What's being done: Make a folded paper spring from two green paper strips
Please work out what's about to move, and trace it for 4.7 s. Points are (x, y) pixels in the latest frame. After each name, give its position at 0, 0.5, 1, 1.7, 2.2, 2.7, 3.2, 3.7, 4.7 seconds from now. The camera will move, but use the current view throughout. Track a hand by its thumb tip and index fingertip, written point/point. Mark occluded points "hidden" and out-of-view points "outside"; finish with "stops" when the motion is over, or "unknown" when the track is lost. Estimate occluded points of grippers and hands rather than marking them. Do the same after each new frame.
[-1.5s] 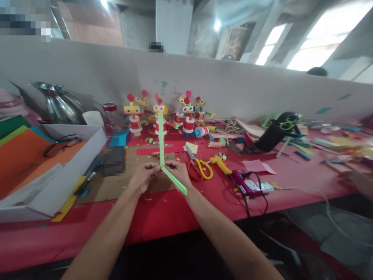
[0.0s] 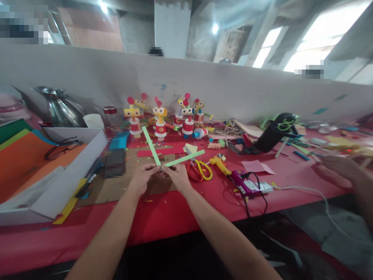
right hand: (162, 166)/(161, 168) (165, 162)/(164, 168) (168, 161)/(166, 168) (164, 165)/(164, 168) (165, 164)/(162, 166) (163, 165)/(161, 166) (163, 166)/(162, 166) (161, 168)/(160, 166) (164, 164)/(163, 167)

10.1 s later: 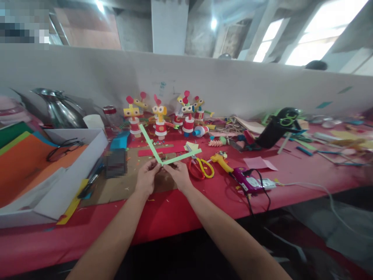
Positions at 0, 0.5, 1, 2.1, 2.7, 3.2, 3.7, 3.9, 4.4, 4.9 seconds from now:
left hand: (163, 164)/(161, 160) (164, 166)/(162, 165) (162, 163)/(159, 162) (162, 164)/(160, 166) (165, 167)/(163, 166) (164, 166)/(164, 165) (165, 168)/(163, 167) (164, 170)/(161, 169) (158, 166)/(155, 165) (160, 164)/(159, 163)
right hand: (163, 166)/(162, 163) (165, 166)/(164, 166) (160, 167)/(161, 163) (161, 166)/(165, 169) (164, 164)/(163, 167) (165, 164)/(164, 166) (163, 165)/(161, 168) (172, 158)/(170, 162) (158, 170)/(160, 160) (161, 167)/(159, 165)

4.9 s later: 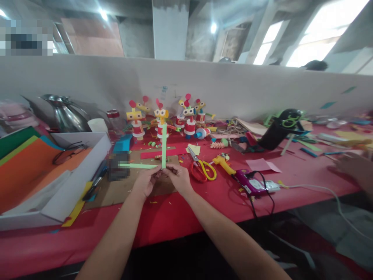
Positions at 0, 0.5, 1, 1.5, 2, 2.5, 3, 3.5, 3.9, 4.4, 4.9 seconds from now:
right hand: (163, 169)/(161, 167) (165, 167)/(164, 165) (167, 166)/(165, 165) (166, 169)/(164, 167) (166, 168)/(163, 168) (166, 168)/(164, 167) (165, 169)/(165, 169) (163, 171)/(162, 173) (163, 170)/(164, 175) (166, 167)/(165, 167) (169, 165)/(167, 166)

